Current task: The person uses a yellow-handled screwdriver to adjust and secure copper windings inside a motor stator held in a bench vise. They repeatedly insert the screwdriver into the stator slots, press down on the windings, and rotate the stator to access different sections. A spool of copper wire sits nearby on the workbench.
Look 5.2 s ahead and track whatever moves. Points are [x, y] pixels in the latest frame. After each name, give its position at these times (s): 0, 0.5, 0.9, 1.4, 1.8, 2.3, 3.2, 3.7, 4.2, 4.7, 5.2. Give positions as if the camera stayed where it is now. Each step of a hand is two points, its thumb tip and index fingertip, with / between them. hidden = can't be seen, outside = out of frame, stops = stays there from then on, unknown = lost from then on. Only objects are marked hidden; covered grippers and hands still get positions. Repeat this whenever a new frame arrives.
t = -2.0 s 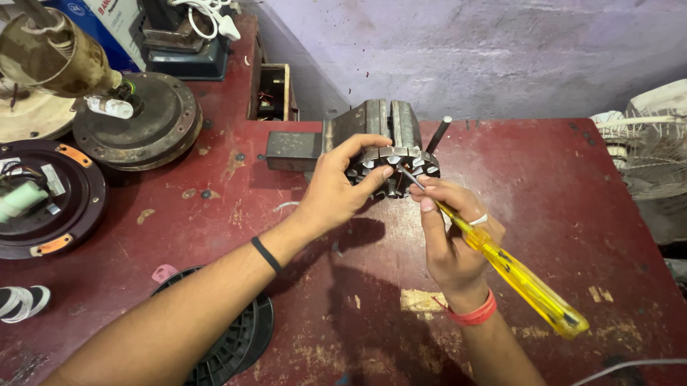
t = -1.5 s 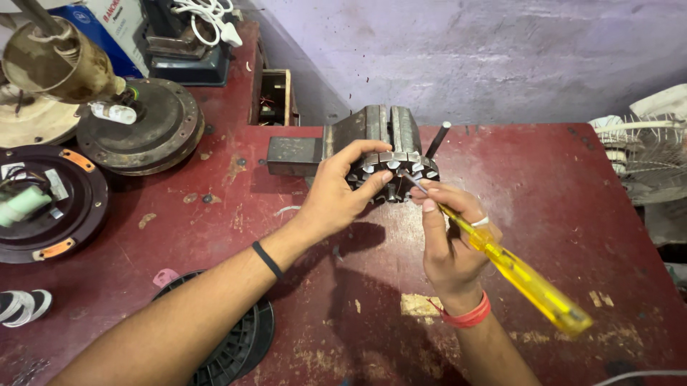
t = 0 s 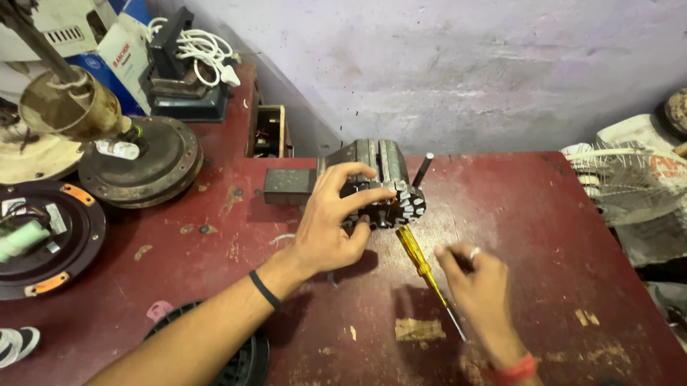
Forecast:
left hand: [358, 224]/[387, 195] [366, 230]/[389, 214] [382, 218]/[377, 209] [378, 214]/[371, 202] [371, 207]/[379, 180] [375, 206]/[374, 181] [373, 206]/[376, 180] [375, 205]/[374, 171] [384, 208]/[379, 176] [385, 210]/[381, 183] [384, 208]/[379, 183]
right hand: [438, 251]/[442, 252] [390, 231]/[387, 231] [423, 218]/[420, 217] [397, 171]/[399, 172] [389, 175]/[390, 168] [391, 216]/[391, 218] [401, 227]/[397, 232] [408, 240]/[402, 244] [399, 240]/[395, 243] [395, 273]/[388, 277] [363, 349]/[364, 351]

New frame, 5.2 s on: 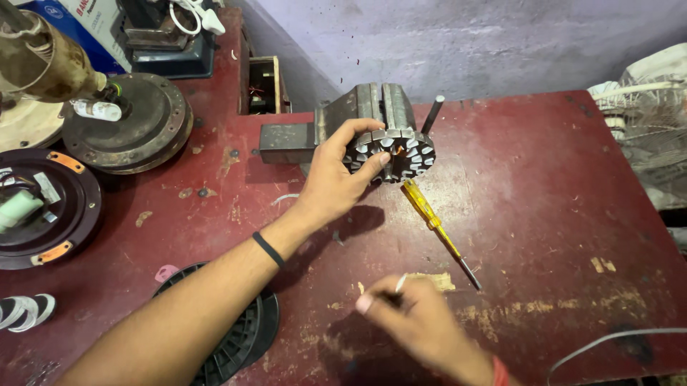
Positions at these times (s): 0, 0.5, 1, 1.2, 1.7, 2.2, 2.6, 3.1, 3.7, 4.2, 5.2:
yellow-handled screwdriver: [435, 223] [433, 224] [558, 162] [516, 145] [455, 122] [454, 125] [477, 163] [460, 219] stops
left hand: [386, 156]/[379, 129] [384, 153]/[379, 110] [383, 157]/[381, 115] [379, 151]/[381, 112] [379, 151]/[381, 119] [380, 152]/[380, 115] [385, 157]/[380, 110] [376, 157]/[381, 112] [365, 178]/[391, 163] [386, 165]/[379, 155] [230, 116]/[237, 69]
right hand: [366, 298]/[367, 300] [444, 258]/[445, 247] [478, 179]/[484, 162] [442, 156]/[450, 138] [406, 143]/[403, 131] [406, 143]/[400, 135] [461, 198]/[465, 198] [454, 240]/[465, 240] [393, 188]/[387, 183] [411, 163]/[408, 159] [405, 293]/[402, 285]

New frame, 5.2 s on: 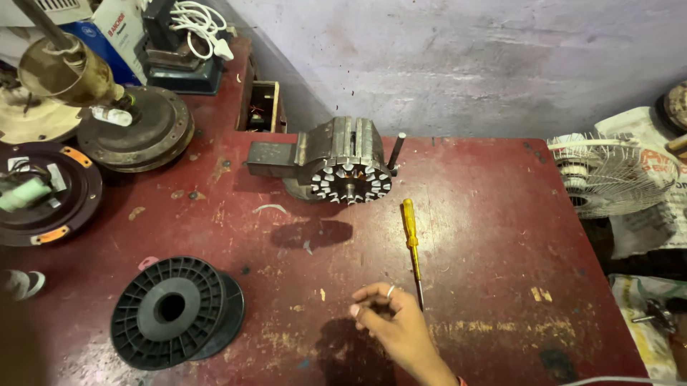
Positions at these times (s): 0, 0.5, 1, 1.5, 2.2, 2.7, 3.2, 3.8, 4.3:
black plastic spool of copper wire: [177, 311] [177, 311] [177, 311] [177, 311] [228, 302] [107, 333] [181, 305] [174, 328] [174, 328]
left hand: [203, 141]/[213, 106] [209, 161]/[205, 120] [221, 189]/[189, 132] [217, 223]/[154, 152] [230, 338]/[209, 236] [50, 364]/[80, 246] [229, 311]/[171, 245] [288, 245]/[269, 217] [345, 192]/[349, 188]
right hand: [355, 309]/[355, 301] [353, 310]/[350, 305] [348, 312]/[345, 309] [348, 288]/[347, 279] [280, 312]/[269, 277] [370, 292]/[370, 294] [354, 381]/[356, 374] [368, 379]/[379, 378] outside

